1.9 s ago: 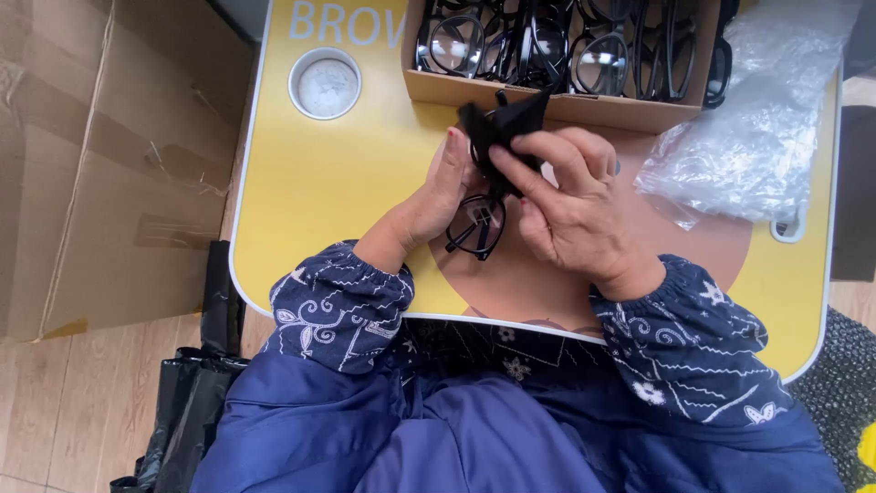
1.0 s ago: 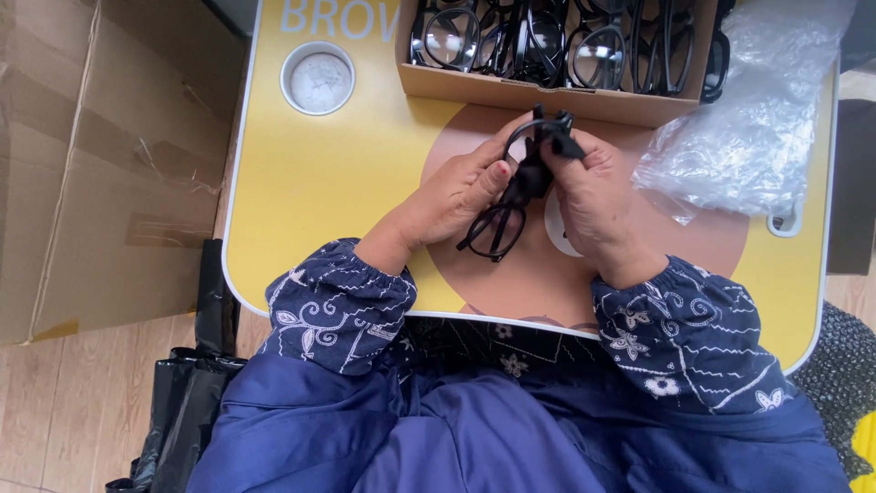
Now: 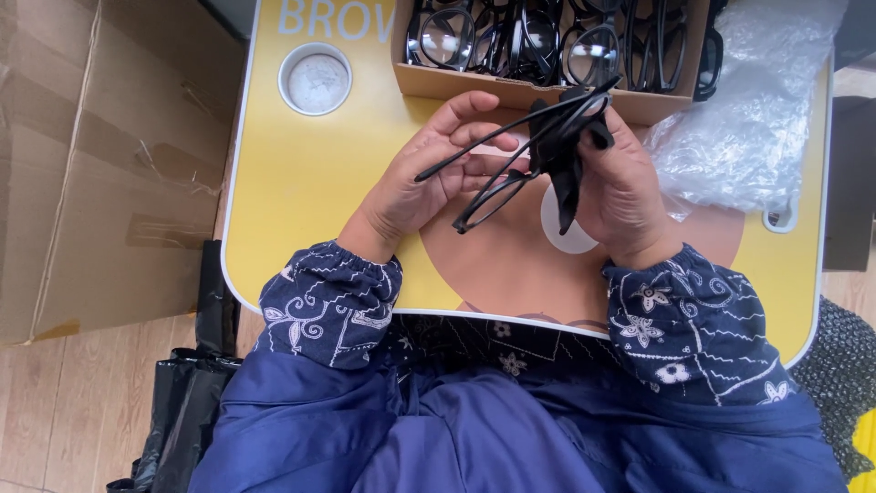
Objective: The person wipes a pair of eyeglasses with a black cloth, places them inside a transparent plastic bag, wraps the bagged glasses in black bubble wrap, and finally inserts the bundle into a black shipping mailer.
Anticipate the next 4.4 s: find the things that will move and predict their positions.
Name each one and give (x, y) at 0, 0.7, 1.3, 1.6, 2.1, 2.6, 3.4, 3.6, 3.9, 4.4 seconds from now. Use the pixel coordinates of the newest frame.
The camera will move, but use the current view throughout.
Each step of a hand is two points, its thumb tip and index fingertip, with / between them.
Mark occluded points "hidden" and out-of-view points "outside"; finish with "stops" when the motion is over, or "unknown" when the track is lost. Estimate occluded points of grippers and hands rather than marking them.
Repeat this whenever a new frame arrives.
black-framed eyeglasses: (534, 164) (510, 165) (505, 206) (509, 180) (498, 147) (484, 153) (498, 205) (496, 215) (507, 221) (515, 219)
black cleaning cloth: (564, 145) (553, 143) (550, 188) (556, 177) (578, 151) (547, 178) (549, 147) (496, 181) (499, 199) (494, 219)
left hand: (467, 155)/(492, 99) (495, 163)/(497, 94) (497, 192)/(513, 118) (505, 185)/(520, 142) (480, 138)/(491, 133) (445, 108)/(452, 95) (483, 142)/(494, 137) (489, 146)/(501, 140) (497, 155)/(509, 149) (503, 157)/(516, 153)
right hand: (577, 130)/(571, 112) (577, 122)/(546, 112) (533, 198)/(528, 160) (535, 181)/(524, 150) (594, 141)/(605, 130) (587, 158)/(599, 151) (594, 120)/(604, 114) (505, 222)/(482, 207) (501, 197)/(504, 175) (494, 194)/(511, 170)

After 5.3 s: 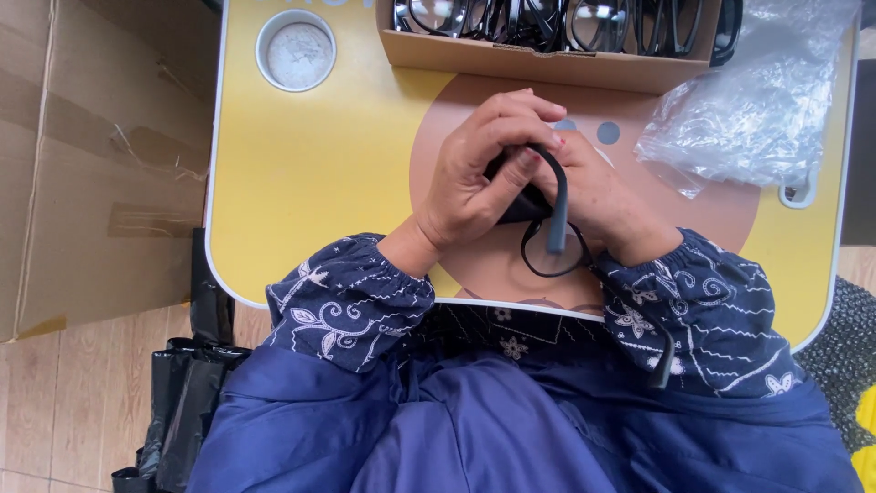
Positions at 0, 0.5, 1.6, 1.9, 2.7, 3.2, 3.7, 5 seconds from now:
black-framed eyeglasses: (537, 216) (528, 222) (535, 219) (501, 169) (495, 165) (496, 163) (448, 120) (479, 173)
black cleaning cloth: (517, 196) (519, 202) (514, 196) (518, 173) (518, 231) (514, 222) (539, 144) (574, 117)
left hand: (534, 151)/(554, 144) (533, 140)/(560, 137) (530, 129)/(553, 127) (462, 86)/(478, 70) (458, 98)/(482, 91) (460, 99)/(483, 91) (361, 39)/(385, 27) (446, 65)/(470, 74)
right hand: (492, 181)/(501, 178) (502, 162)/(497, 146) (503, 129)/(509, 165) (520, 152)/(516, 186) (499, 230)/(499, 210) (494, 199)/(492, 200) (543, 138)/(508, 125) (536, 133)/(544, 87)

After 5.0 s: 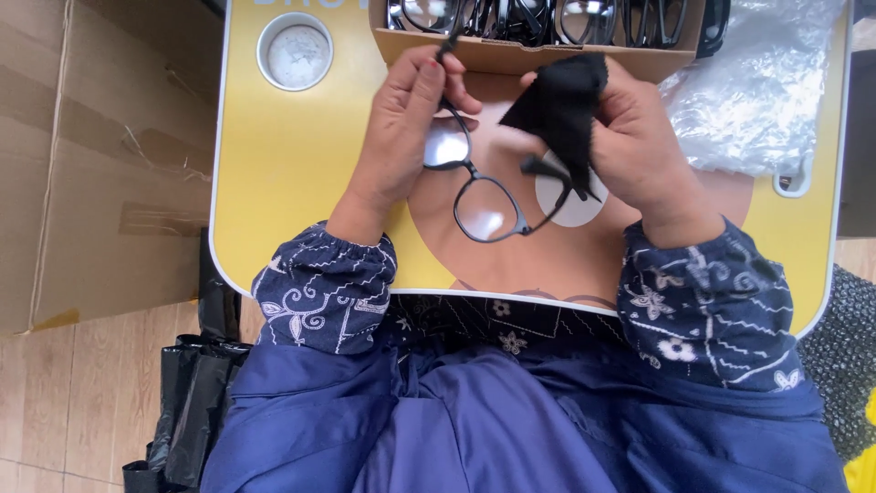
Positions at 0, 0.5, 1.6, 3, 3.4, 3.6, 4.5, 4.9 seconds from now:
black-framed eyeglasses: (471, 168) (503, 191) (521, 207) (536, 190) (510, 192) (505, 208) (499, 220) (505, 218)
black cleaning cloth: (563, 112) (481, 155) (510, 191) (509, 156) (547, 101) (524, 139) (519, 146) (611, 114)
left hand: (436, 64)/(460, 73) (470, 93)/(495, 97) (510, 135)/(536, 139) (503, 114)/(520, 109) (492, 109)/(506, 107) (497, 116)/(507, 107) (494, 118)/(520, 113) (502, 121)/(513, 119)
right hand: (525, 129)/(533, 84) (519, 159)/(476, 151) (499, 137)/(492, 141) (510, 120)/(506, 138) (536, 110)/(540, 48) (505, 137)/(504, 103) (500, 132)/(502, 113) (603, 83)/(598, 67)

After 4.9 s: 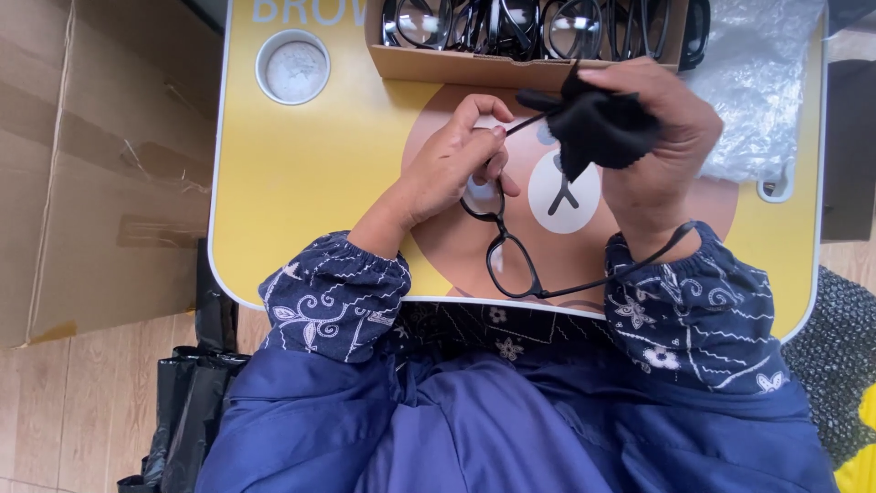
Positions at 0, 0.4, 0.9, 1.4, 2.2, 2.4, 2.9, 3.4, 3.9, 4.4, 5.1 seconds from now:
black-framed eyeglasses: (501, 225) (493, 227) (503, 220) (479, 171) (471, 150) (472, 153) (474, 155) (485, 166) (478, 163) (473, 159) (479, 165)
black cleaning cloth: (600, 123) (504, 156) (596, 125) (539, 151) (549, 134) (567, 134) (512, 181) (518, 184) (525, 159) (488, 194) (496, 196)
left hand: (496, 131)/(507, 129) (474, 99)/(499, 121) (500, 125)/(513, 151) (449, 95)/(455, 84) (415, 89)/(419, 85) (420, 92)/(426, 88) (417, 106)/(428, 101) (440, 129)/(448, 120) (426, 114)/(435, 107) (427, 110)/(433, 104) (438, 122)/(440, 114)
right hand: (591, 94)/(587, 79) (496, 149)/(490, 129) (580, 93)/(583, 74) (513, 139)/(508, 125) (548, 108)/(528, 113) (558, 127)/(551, 103) (521, 171)/(519, 126) (500, 178)/(482, 196) (538, 149)/(501, 138) (540, 206)/(492, 192) (516, 173)/(494, 171)

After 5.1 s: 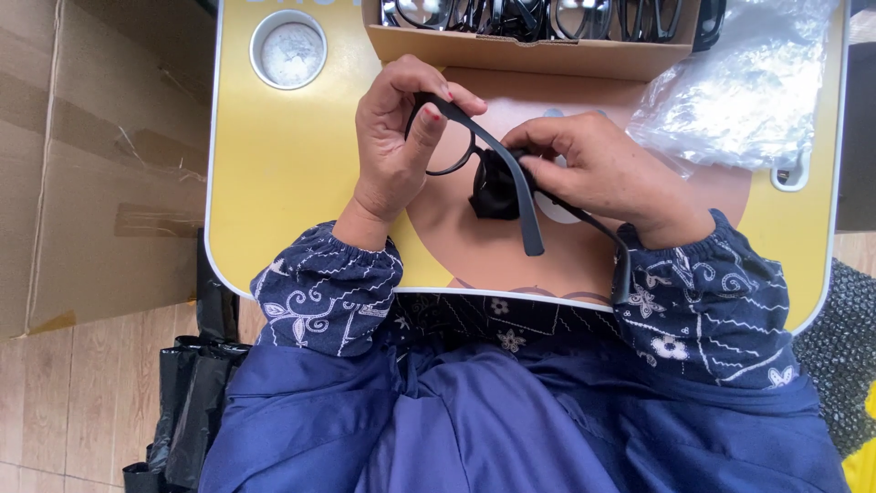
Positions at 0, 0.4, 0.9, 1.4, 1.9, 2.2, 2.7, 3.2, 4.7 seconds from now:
black-framed eyeglasses: (480, 152) (485, 156) (484, 155) (494, 175) (500, 185) (537, 163) (542, 176) (530, 186) (527, 182)
black cleaning cloth: (498, 185) (497, 190) (493, 193) (507, 174) (499, 156) (531, 130) (531, 153) (522, 170) (524, 167)
left hand: (436, 105)/(440, 98) (443, 107)/(452, 100) (444, 100)/(455, 91) (471, 104)/(478, 96) (489, 117)/(508, 109) (502, 137)/(512, 61) (512, 179)/(513, 86) (515, 188)/(518, 98) (514, 183)/(516, 98)
right hand: (519, 161)/(496, 158) (501, 168)/(499, 177) (493, 169)/(498, 176) (506, 140)/(502, 107) (510, 125)/(526, 157) (527, 100)/(513, 113) (514, 127)/(507, 126) (518, 171)/(513, 127) (520, 162)/(510, 118)

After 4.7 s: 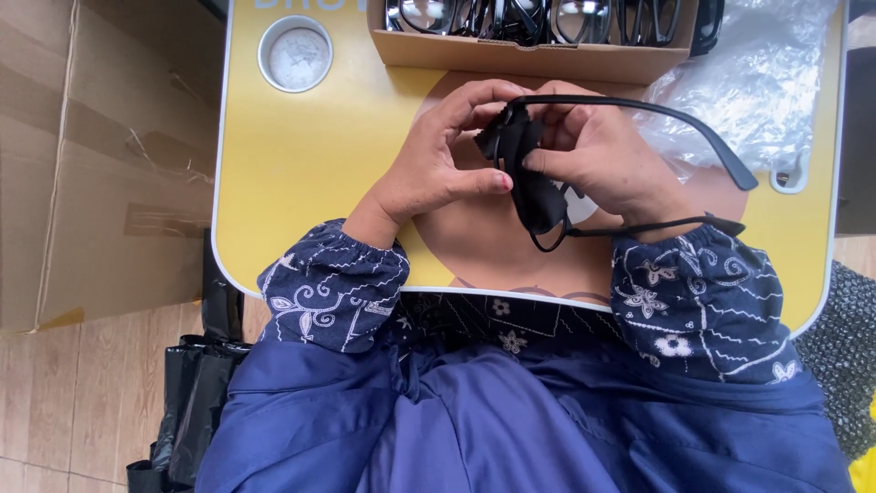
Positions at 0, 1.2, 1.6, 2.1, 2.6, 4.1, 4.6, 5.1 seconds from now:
black-framed eyeglasses: (528, 182) (501, 163) (496, 157) (489, 158) (503, 209) (507, 199) (490, 158) (453, 105)
black cleaning cloth: (526, 167) (522, 201) (526, 185) (624, 73) (541, 95) (658, 58) (554, 93) (546, 150)
left hand: (516, 182)/(518, 99) (476, 147)/(473, 66) (464, 146)/(461, 62) (444, 136)/(447, 50) (473, 151)/(495, 111) (482, 138)/(491, 116) (448, 102)/(453, 64) (387, 56)/(395, 25)
right hand: (522, 162)/(512, 119) (522, 184)/(511, 179) (527, 164)/(514, 172) (634, 46)/(659, 52) (537, 114)/(586, 73) (660, 31)/(669, 31) (570, 82)/(566, 89) (536, 155)/(532, 149)

